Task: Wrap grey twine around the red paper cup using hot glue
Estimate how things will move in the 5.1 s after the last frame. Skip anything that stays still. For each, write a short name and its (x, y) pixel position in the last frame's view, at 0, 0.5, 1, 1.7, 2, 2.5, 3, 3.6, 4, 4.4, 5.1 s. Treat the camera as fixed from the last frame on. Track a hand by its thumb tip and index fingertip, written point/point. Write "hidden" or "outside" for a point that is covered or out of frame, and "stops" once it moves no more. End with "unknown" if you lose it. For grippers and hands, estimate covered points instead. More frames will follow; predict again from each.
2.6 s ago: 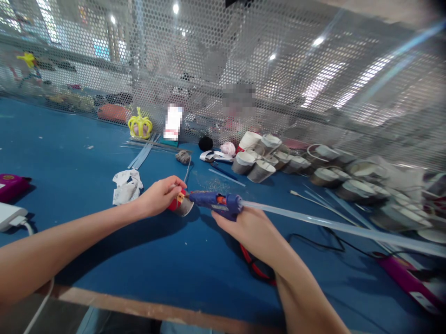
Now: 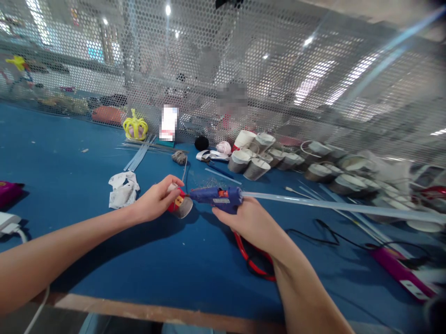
red paper cup: (180, 203) (179, 202) (180, 199) (178, 201) (179, 200) (179, 200) (180, 202) (183, 214) (180, 215) (179, 217) (183, 216)
blue hot glue gun: (220, 198) (220, 198) (238, 173) (232, 192) stops
grey twine strand: (185, 172) (185, 172) (185, 172) (185, 172) (185, 172) (185, 172) (185, 172) (189, 180) (194, 184) (198, 192) (195, 190)
short translucent glue stick: (223, 175) (223, 175) (218, 173) (214, 171) (211, 171) (157, 164) (160, 167) stops
left hand: (180, 190)/(182, 187) (179, 189)/(181, 187) (180, 190)/(180, 185) (174, 190)/(176, 183) (174, 189)/(177, 183) (174, 192)/(173, 178) (179, 200)/(181, 206) (184, 218)/(180, 227) (182, 199)/(182, 210) (182, 201)/(181, 212) (183, 205)/(183, 214)
right hand: (217, 207)/(227, 217) (217, 209)/(227, 220) (230, 178)/(234, 188) (222, 175)/(224, 171) (210, 170)/(211, 166) (172, 161)/(176, 168) (187, 187)/(181, 199) (185, 197)/(183, 200) (192, 193)/(191, 195) (196, 187)/(197, 192) (193, 190)/(195, 196)

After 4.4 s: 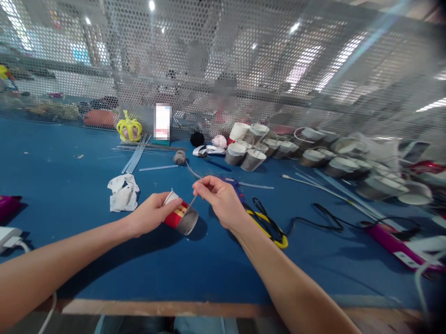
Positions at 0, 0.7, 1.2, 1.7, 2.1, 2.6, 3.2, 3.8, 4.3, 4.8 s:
red paper cup: (180, 214) (185, 213) (184, 212) (185, 213) (183, 211) (174, 194) (193, 180) (176, 202) (176, 204) (173, 195)
grey twine strand: (197, 188) (193, 187) (191, 183) (189, 183) (187, 180) (180, 175) stops
left hand: (183, 199)/(182, 210) (183, 203)/(184, 211) (181, 204)/(186, 208) (182, 198)/(184, 207) (181, 192)/(183, 201) (172, 180)/(176, 186) (164, 173)/(166, 175) (181, 196)/(181, 197) (179, 194)/(179, 198) (177, 186)/(178, 194)
right hand: (195, 184)/(196, 188) (192, 187)/(194, 192) (190, 190)/(193, 197) (188, 191)/(191, 198) (190, 188)/(188, 197) (180, 209)/(183, 182) (198, 189)/(201, 170) (190, 192)/(173, 189) (241, 153)/(231, 164) (228, 186)/(231, 185)

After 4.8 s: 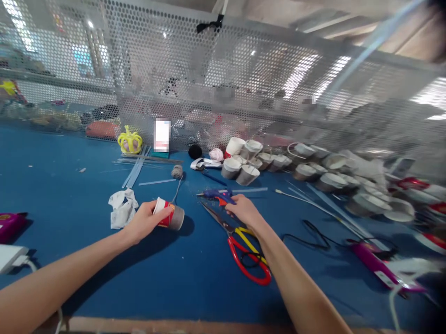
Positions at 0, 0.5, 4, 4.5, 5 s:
blue hot glue gun: (221, 197) (217, 198) (205, 231) (207, 228) (209, 223)
right hand: (222, 203)/(225, 202) (209, 211)/(205, 210) (207, 234)/(205, 239) (207, 233)/(210, 240) (205, 229)/(210, 235)

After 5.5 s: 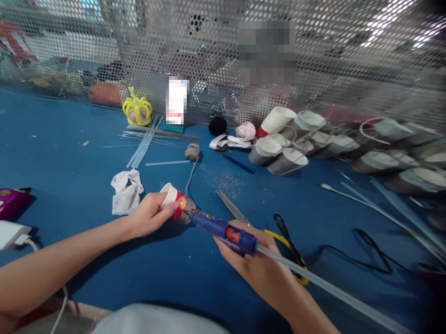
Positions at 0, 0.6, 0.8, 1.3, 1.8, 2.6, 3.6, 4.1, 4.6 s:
blue hot glue gun: (227, 233) (229, 222) (230, 223) (231, 226) (232, 224) (225, 236) (231, 225) (231, 220) (234, 215)
right hand: (222, 237)/(229, 246) (226, 224)/(224, 232) (226, 228)/(227, 236) (224, 230)/(228, 239) (227, 226)/(226, 236) (221, 239)/(229, 252) (225, 229)/(221, 235) (225, 222)/(221, 229) (222, 220)/(224, 230)

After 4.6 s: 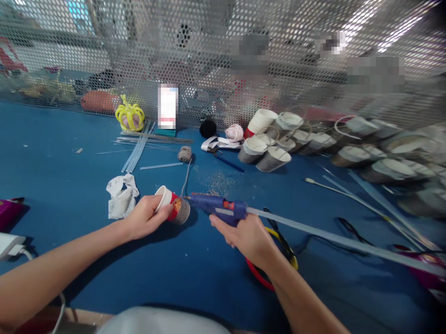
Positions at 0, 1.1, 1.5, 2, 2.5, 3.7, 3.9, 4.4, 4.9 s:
red paper cup: (174, 206) (172, 204) (176, 211) (177, 215) (179, 222) (176, 225) (177, 225) (172, 201) (174, 211)
blue hot glue gun: (222, 207) (239, 183) stops
grey twine strand: (187, 178) (187, 178) (184, 181) (200, 185) (195, 189) (184, 188) (184, 188) (181, 178) (181, 178)
left hand: (170, 205)/(162, 216) (169, 213)/(168, 220) (173, 220)/(168, 228) (175, 203)/(175, 214) (173, 216)/(171, 230) (170, 223)/(158, 238) (171, 223)/(159, 238) (168, 197)/(175, 201) (174, 199)/(176, 210)
right hand: (214, 216)/(217, 226) (198, 176)/(195, 185) (180, 188)/(178, 194) (201, 177)/(200, 186) (195, 182)/(196, 192) (180, 201)/(184, 208) (179, 201)/(183, 210) (190, 192)/(184, 192) (186, 212)/(180, 199)

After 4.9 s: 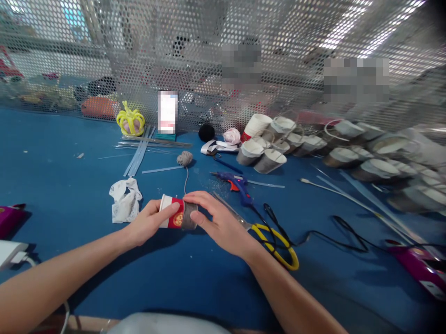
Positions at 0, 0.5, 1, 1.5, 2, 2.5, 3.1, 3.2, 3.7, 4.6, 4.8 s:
blue hot glue gun: (237, 184) (237, 184) (234, 181) (242, 181) (224, 213) (219, 219) (220, 223) (220, 223) (219, 225) (221, 222) (221, 220)
left hand: (179, 202)/(180, 213) (182, 213)/(179, 226) (179, 213)/(171, 226) (177, 206)/(171, 222) (174, 200)/(172, 219) (175, 198)/(172, 216) (175, 199)/(175, 216) (175, 200)/(176, 216) (175, 200)/(177, 216) (176, 201)/(174, 220) (176, 202)/(170, 221)
right hand: (191, 214)/(184, 201) (211, 192)/(198, 193) (238, 192)/(239, 189) (234, 190)/(234, 193) (216, 222)/(217, 226) (215, 227)/(220, 230) (218, 231)/(223, 236) (219, 231)/(223, 236) (218, 232)/(224, 238) (220, 229)/(223, 235) (220, 228)/(223, 234)

